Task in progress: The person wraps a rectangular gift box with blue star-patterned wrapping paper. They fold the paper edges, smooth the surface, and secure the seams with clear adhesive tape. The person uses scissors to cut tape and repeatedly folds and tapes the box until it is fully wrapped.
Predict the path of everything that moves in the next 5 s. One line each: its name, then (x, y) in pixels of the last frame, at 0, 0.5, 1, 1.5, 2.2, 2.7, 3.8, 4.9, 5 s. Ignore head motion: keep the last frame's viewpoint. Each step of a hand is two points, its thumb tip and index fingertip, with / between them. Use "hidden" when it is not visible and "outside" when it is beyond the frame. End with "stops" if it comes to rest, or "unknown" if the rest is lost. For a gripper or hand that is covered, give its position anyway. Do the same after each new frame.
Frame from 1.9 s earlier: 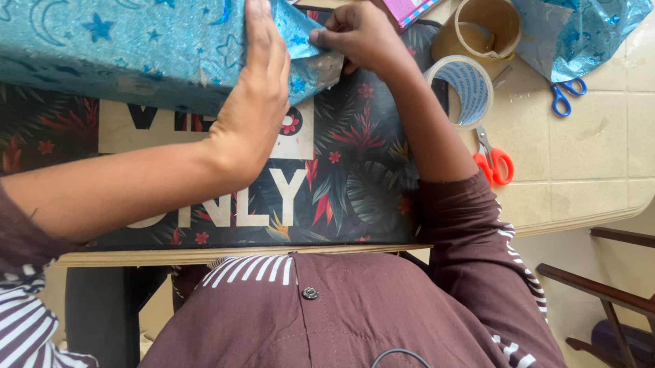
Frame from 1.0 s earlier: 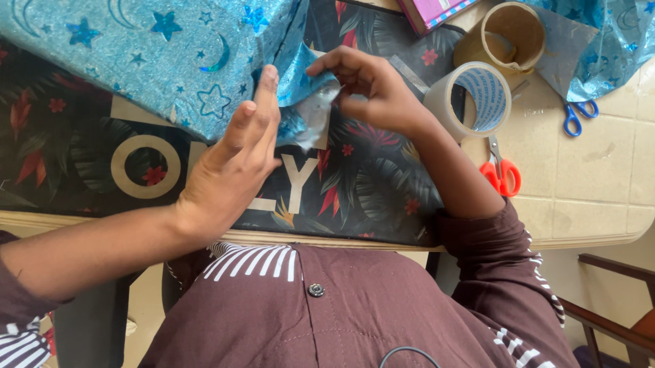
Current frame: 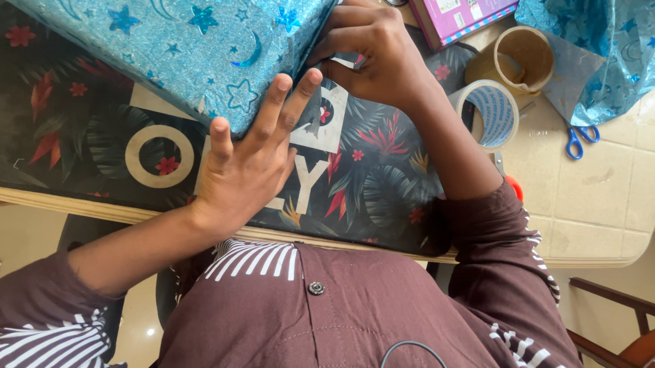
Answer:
gift box in blue star-patterned paper: (184, 51) (159, 30) outside (149, 2) (214, 30) (269, 67) (490, 94) (489, 86) (492, 89)
left hand: (280, 137)/(257, 116) (292, 121)/(299, 50) (257, 47)/outside (295, 110)/(270, 38) (257, 133)/(176, 38) (288, 212)/(231, 113) (388, 181)/(414, 37) (383, 77)/(398, 9) (369, 31)/(399, 8)
right hand: (329, 69)/(323, 61) (311, 59)/(320, 43) (322, 42)/(338, 21) (322, 28)/outside (346, 72)/outside (417, 153)/(473, 103) (451, 213)/(518, 216) (473, 157)/(541, 160) (472, 157)/(545, 160)

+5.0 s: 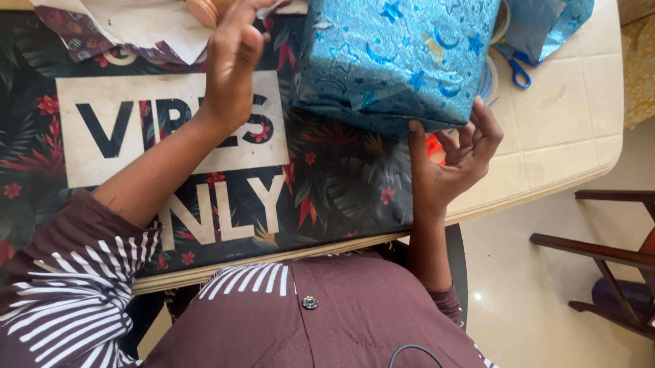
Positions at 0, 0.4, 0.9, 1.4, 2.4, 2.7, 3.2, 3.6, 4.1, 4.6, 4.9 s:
gift box in blue star-patterned paper: (397, 53) (404, 49) (431, 13) outside stops
left hand: (247, 38)/outside outside outside (330, 1)/outside (266, 8)/outside outside (314, 10)/outside outside outside outside outside
right hand: (411, 122)/(478, 103) (419, 127)/(484, 112) (438, 141)/(510, 131) (492, 41)/outside outside outside outside outside outside outside outside

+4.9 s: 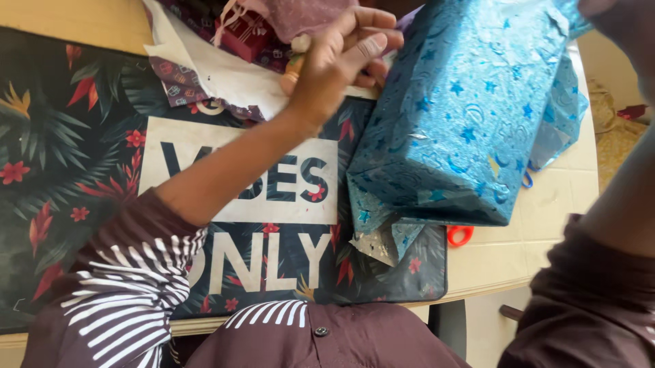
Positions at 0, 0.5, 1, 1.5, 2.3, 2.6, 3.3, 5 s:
gift box in blue star-patterned paper: (466, 107) (452, 99) (447, 93) (447, 97) (452, 107) (456, 112) (468, 118) (479, 125)
strip of clear tape: (447, 51) (459, 37) (427, 57) (423, 62) (419, 72) (419, 71) hidden hidden
left hand: (388, 29)/(399, 17) (428, 143)/(439, 78) (432, 166)/(418, 85) (432, 169)/(419, 89) (434, 178)/(421, 96) (436, 179)/(423, 98) (409, 130)/(426, 69) (399, 91)/(402, 32)
right hand: (493, 94)/(493, 81) (463, 66)/(456, 55) (440, 80)/(429, 71) (428, 84)/(415, 72) (415, 38)/(417, 46) (453, 52)/(450, 62) (481, 52)/(453, 62) (587, 96)/(595, 65)

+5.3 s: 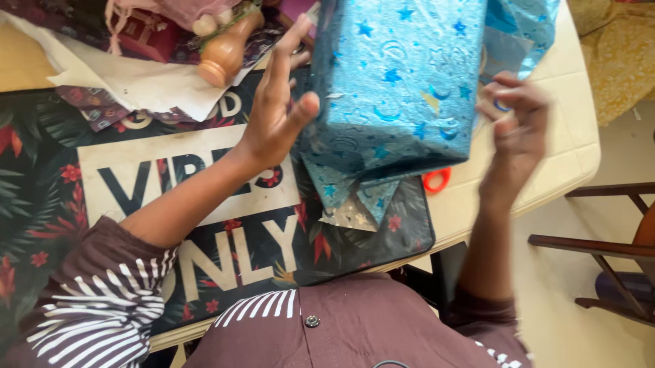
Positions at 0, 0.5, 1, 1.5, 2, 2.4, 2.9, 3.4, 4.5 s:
gift box in blue star-patterned paper: (394, 77) (400, 91) (399, 65) (398, 81) (407, 61) (408, 63) (397, 64) (397, 67) (422, 72)
left hand: (311, 106)/(306, 26) (325, 116)/(326, 41) (319, 37)/(342, 8) (355, 106)/(334, 97) (350, 118)/(343, 111) (375, 98)/(358, 90) (367, 88)/(347, 87) (366, 107)/(327, 42) (383, 84)/(372, 10)
right hand: (498, 122)/(505, 92) (429, 148)/(471, 107) (434, 94)/(484, 56) (416, 141)/(454, 130) (402, 144)/(415, 109) (395, 143)/(397, 125) (381, 100)/(388, 95) (380, 88)/(402, 94) (464, 144)/(482, 135)

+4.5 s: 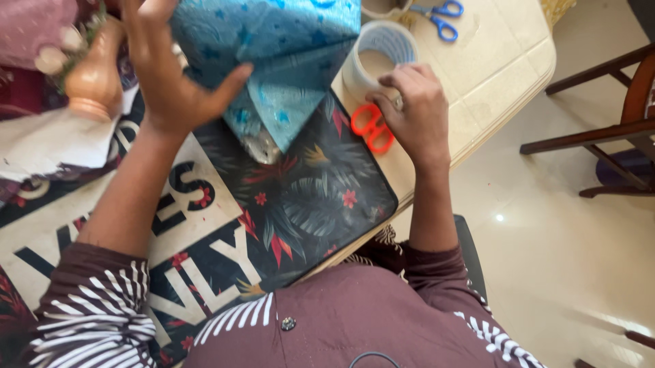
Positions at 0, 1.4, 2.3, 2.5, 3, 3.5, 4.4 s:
gift box in blue star-patterned paper: (271, 46) outside stops
roll of clear tape: (380, 61) (208, 48) (153, 93) (147, 100) (154, 77) (176, 90) (196, 87)
left hand: (241, 74)/outside (94, 96)/(119, 73) (78, 79)/(79, 40) (33, 85)/(70, 49) outside/(65, 39) (68, 82)/(101, 61) (112, 102)/(121, 115)
right hand: (372, 99)/(385, 83) outside (199, 55)/(197, 55) (211, 66)/(189, 61) (222, 30)/(195, 48) (188, 27)/(232, 67) (167, 62)/(197, 64)

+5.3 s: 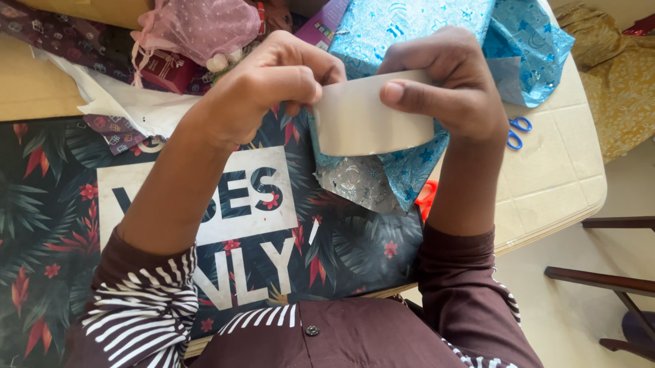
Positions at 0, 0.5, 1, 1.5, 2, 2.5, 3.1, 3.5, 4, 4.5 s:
roll of clear tape: (374, 114) (368, 112) (364, 109) (370, 108) (373, 109) (371, 110) (375, 49) (340, 48) (307, 42) (311, 50)
left hand: (317, 97)/(322, 111) (323, 95)/(320, 108) (319, 86)/(323, 99) (324, 94)/(316, 104) (319, 97)/(326, 105) (323, 90)/(322, 104) (377, 111)/(369, 78) (392, 118)/(365, 86) (365, 111)/(345, 68) (374, 119)/(347, 77)
right hand: (383, 93)/(387, 97) (370, 96)/(376, 96) (369, 90)/(372, 88) (367, 90)/(372, 88) (372, 89)/(378, 87) (370, 93)/(374, 88) (407, 81)/(444, 34) (374, 109)/(406, 62) (361, 111)/(372, 101) (366, 128)/(381, 98)

